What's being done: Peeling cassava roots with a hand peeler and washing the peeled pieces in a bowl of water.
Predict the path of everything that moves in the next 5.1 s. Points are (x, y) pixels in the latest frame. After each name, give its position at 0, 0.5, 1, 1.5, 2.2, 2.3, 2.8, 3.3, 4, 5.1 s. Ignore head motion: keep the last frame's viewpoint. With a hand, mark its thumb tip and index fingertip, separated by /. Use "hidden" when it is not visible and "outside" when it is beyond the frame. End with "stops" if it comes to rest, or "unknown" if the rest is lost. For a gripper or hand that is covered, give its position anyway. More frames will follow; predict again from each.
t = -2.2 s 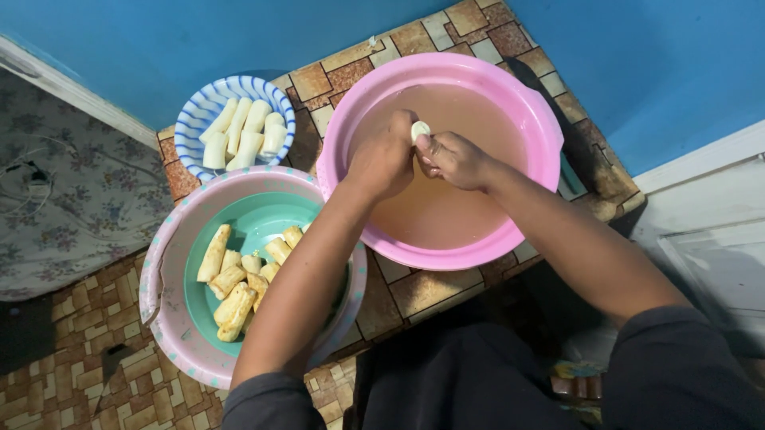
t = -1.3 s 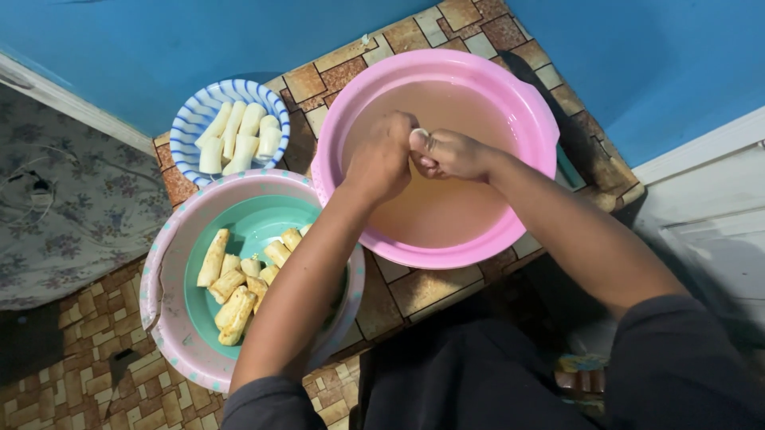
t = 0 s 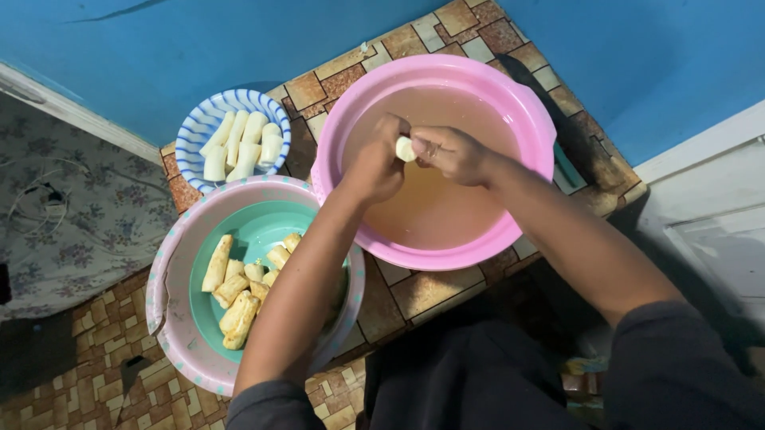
peeled white cassava piece: (405, 149) (404, 147) (405, 142) (412, 142) (406, 142) (406, 137) (413, 145) (410, 145) (424, 151) (421, 139)
left hand: (400, 151)/(412, 135) (403, 151)/(412, 137) (406, 148)/(409, 132) (419, 149)/(414, 131) (404, 155)/(402, 137) (409, 139)/(408, 131) (423, 149)/(419, 145) (412, 139)/(417, 130) (416, 146)/(417, 140) (420, 149)/(419, 128)
right hand: (409, 137)/(418, 163) (410, 139)/(423, 160) (411, 141)/(423, 150) (414, 137)/(427, 147) (445, 115)/(434, 99) (433, 118)/(428, 111) (417, 142)/(431, 151) (418, 148)/(428, 149) (419, 121)/(431, 140) (410, 145)/(423, 130)

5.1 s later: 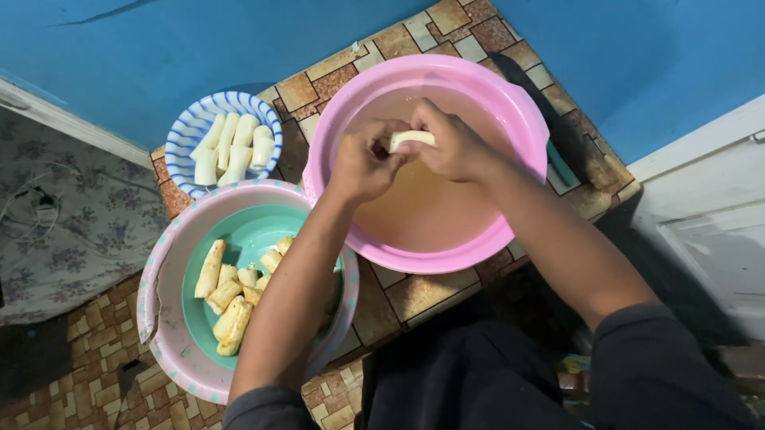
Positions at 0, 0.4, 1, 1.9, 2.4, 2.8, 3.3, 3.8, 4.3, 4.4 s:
peeled white cassava piece: (412, 140) (409, 148) (402, 158) (409, 139) (414, 134) (417, 130) (417, 139) (421, 152) (429, 130) (433, 132)
left hand: (411, 150)/(410, 129) (398, 128)/(398, 137) (398, 125)/(405, 141) (343, 134)/(359, 129) (421, 127)/(404, 121) (414, 133)/(396, 142) (395, 112)/(403, 149) (370, 167)/(374, 169) (411, 119)/(423, 114) (423, 125)/(424, 127)
right hand: (401, 146)/(414, 131) (411, 126)/(413, 139) (402, 144)/(421, 152) (425, 121)/(421, 122) (435, 93)/(433, 118) (426, 106)/(426, 127) (421, 134)/(426, 134) (411, 147)/(428, 140) (433, 88)/(422, 111) (420, 95)/(416, 119)

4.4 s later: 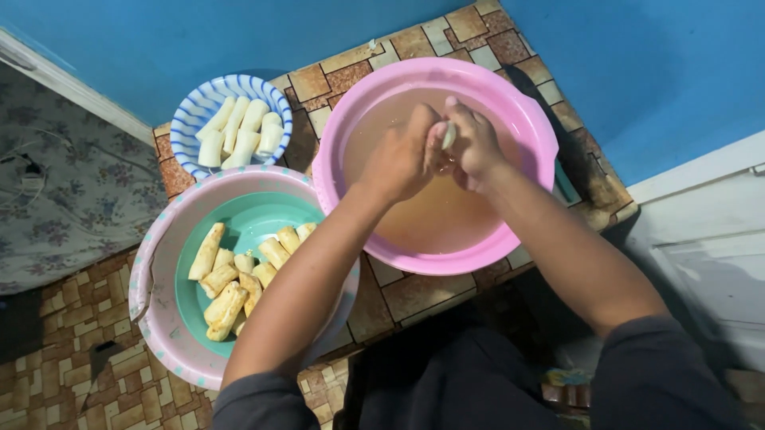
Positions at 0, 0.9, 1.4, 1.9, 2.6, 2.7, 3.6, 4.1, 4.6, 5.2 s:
peeled white cassava piece: (448, 135) (445, 147) (447, 147) (446, 150) (437, 146) (433, 148) (431, 147) (427, 150) (441, 156) (417, 156)
left hand: (440, 126)/(439, 129) (453, 156)/(465, 135) (451, 152)/(467, 132) (455, 142)/(465, 138) (409, 158)/(416, 150) (406, 148)/(408, 136) (420, 148)/(417, 136) (434, 170)/(419, 163) (393, 144)/(400, 132) (418, 163)/(418, 159)
right hand: (439, 97)/(431, 121) (444, 104)/(446, 132) (438, 109)/(442, 136) (437, 114)/(439, 137) (435, 134)/(450, 129) (430, 137)/(445, 132) (436, 110)/(442, 133) (426, 124)/(448, 140) (430, 158)/(443, 153) (410, 156)/(431, 153)

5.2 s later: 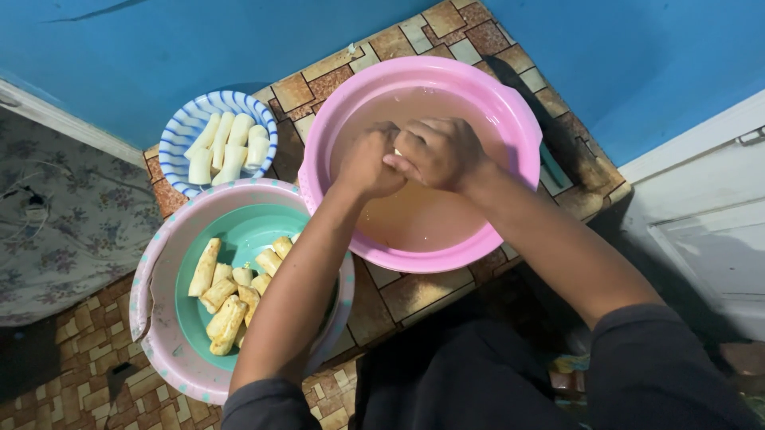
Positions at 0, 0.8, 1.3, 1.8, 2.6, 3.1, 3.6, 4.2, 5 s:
peeled white cassava piece: (398, 154) (410, 140) (413, 127) (398, 162) (416, 146) (402, 154) (402, 161) (409, 138) (417, 124)
left hand: (400, 161)/(400, 157) (406, 145)/(400, 132) (424, 136)/(415, 110) (394, 182)/(405, 149) (401, 132)/(398, 136) (409, 162)/(406, 168) (414, 182)/(410, 186) (409, 158)/(396, 143) (393, 126)/(386, 97)
right hand: (389, 155)/(410, 150) (412, 113)/(427, 127) (437, 91)/(433, 108) (431, 104)/(440, 117) (419, 107)/(413, 132) (400, 148)/(419, 148) (407, 153)/(420, 156) (417, 120)/(426, 131) (446, 93)/(435, 109)

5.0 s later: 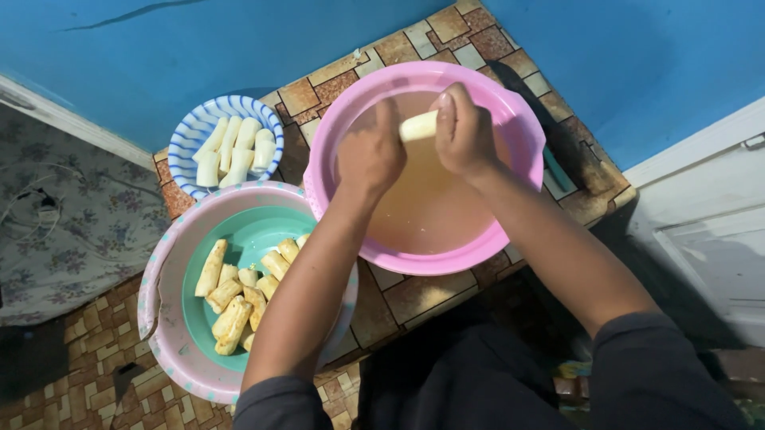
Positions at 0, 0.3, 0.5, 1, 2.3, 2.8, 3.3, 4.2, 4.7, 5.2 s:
peeled white cassava piece: (420, 127) (423, 122) (413, 142) (402, 138) (419, 136) (413, 140) (414, 150) (425, 166) (432, 146) (433, 151)
left hand: (396, 129)/(389, 100) (421, 133)/(403, 131) (419, 157)/(415, 135) (411, 146)/(410, 129) (406, 120)/(401, 132) (394, 110)/(403, 127) (409, 119)/(416, 156) (373, 162)/(381, 157) (428, 157)/(441, 132) (433, 169)/(444, 143)
right hand: (449, 96)/(438, 112) (452, 98)/(437, 108) (424, 118)/(430, 125) (434, 116)/(430, 108) (426, 110)/(426, 124) (417, 118)/(422, 118) (418, 134)/(424, 133) (414, 140)/(427, 140) (443, 97)/(429, 125) (431, 100)/(423, 131)

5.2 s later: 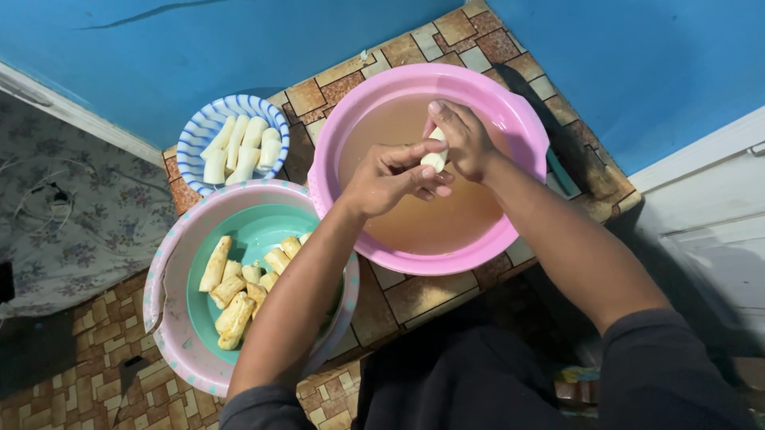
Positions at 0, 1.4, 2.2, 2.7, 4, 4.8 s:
peeled white cassava piece: (435, 152) (429, 148) (418, 155) (416, 153) hidden hidden
left hand: (433, 170)/(445, 144) (373, 148)/(388, 128) (417, 159)/(415, 154) (419, 160)/(414, 147) (431, 173)/(418, 165) (437, 179)/(431, 173)
right hand: (434, 102)/(426, 132) (419, 140)/(430, 130) (411, 138)/(418, 132) (413, 143)/(415, 137) (425, 168)/(434, 166) (424, 189)/(442, 195)

